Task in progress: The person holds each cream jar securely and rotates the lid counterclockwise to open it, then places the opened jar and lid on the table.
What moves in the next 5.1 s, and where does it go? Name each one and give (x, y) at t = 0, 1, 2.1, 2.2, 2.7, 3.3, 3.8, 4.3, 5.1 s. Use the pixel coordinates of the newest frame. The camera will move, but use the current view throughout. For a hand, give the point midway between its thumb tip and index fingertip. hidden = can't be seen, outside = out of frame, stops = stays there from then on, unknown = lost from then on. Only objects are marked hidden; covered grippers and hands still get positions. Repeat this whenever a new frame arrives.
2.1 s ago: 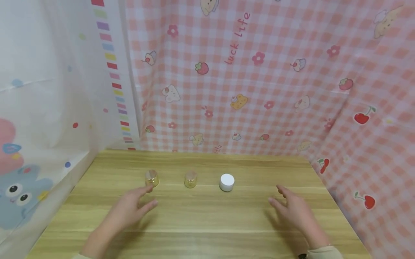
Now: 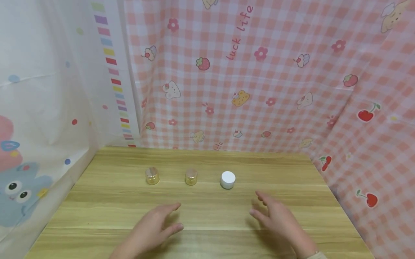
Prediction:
left hand: (182, 211) (187, 214) (191, 217) (192, 217) (195, 218) (199, 219) (200, 219) (200, 219) (203, 217)
right hand: (250, 197) (243, 200) (235, 195) (234, 194) (233, 186) (227, 179) (225, 177) stops

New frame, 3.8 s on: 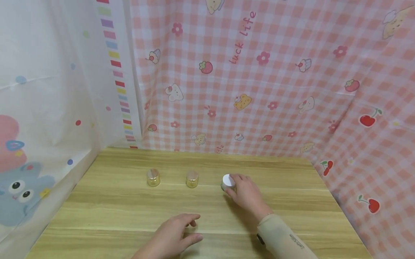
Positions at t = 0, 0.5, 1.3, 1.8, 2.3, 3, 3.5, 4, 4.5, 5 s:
cream jar with white lid: (228, 183) (228, 182) (228, 182) (229, 183) (230, 183) (231, 186) (231, 185) (231, 193) (229, 203) (221, 214)
left hand: (201, 221) (201, 222) (204, 219) (204, 219) (204, 220) (203, 220) (202, 220) (202, 219) (201, 218) (204, 210)
right hand: (226, 179) (225, 178) (225, 176) (227, 177) (228, 177) (227, 180) (227, 183) (227, 191) (226, 202) (217, 213)

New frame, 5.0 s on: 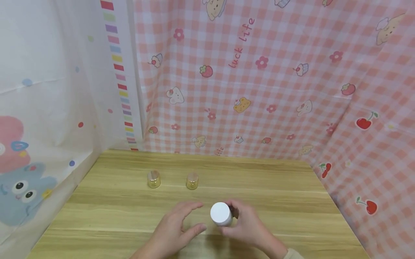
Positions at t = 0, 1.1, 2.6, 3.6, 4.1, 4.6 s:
cream jar with white lid: (221, 214) (213, 222) stops
left hand: (204, 211) (211, 217) stops
right hand: (217, 214) (207, 220) (207, 220) (209, 216) stops

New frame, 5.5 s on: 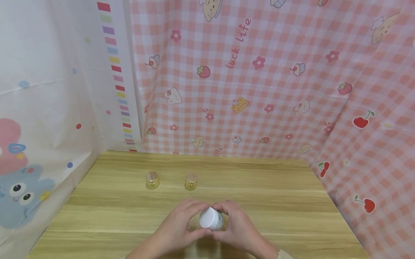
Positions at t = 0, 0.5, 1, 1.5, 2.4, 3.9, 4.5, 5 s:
cream jar with white lid: (211, 219) (211, 220) (211, 220) (211, 221) (212, 220) (213, 214) (212, 206) (212, 205)
right hand: (207, 217) (207, 218) (207, 218) (207, 218) (208, 216) (210, 212) (210, 203) (210, 203)

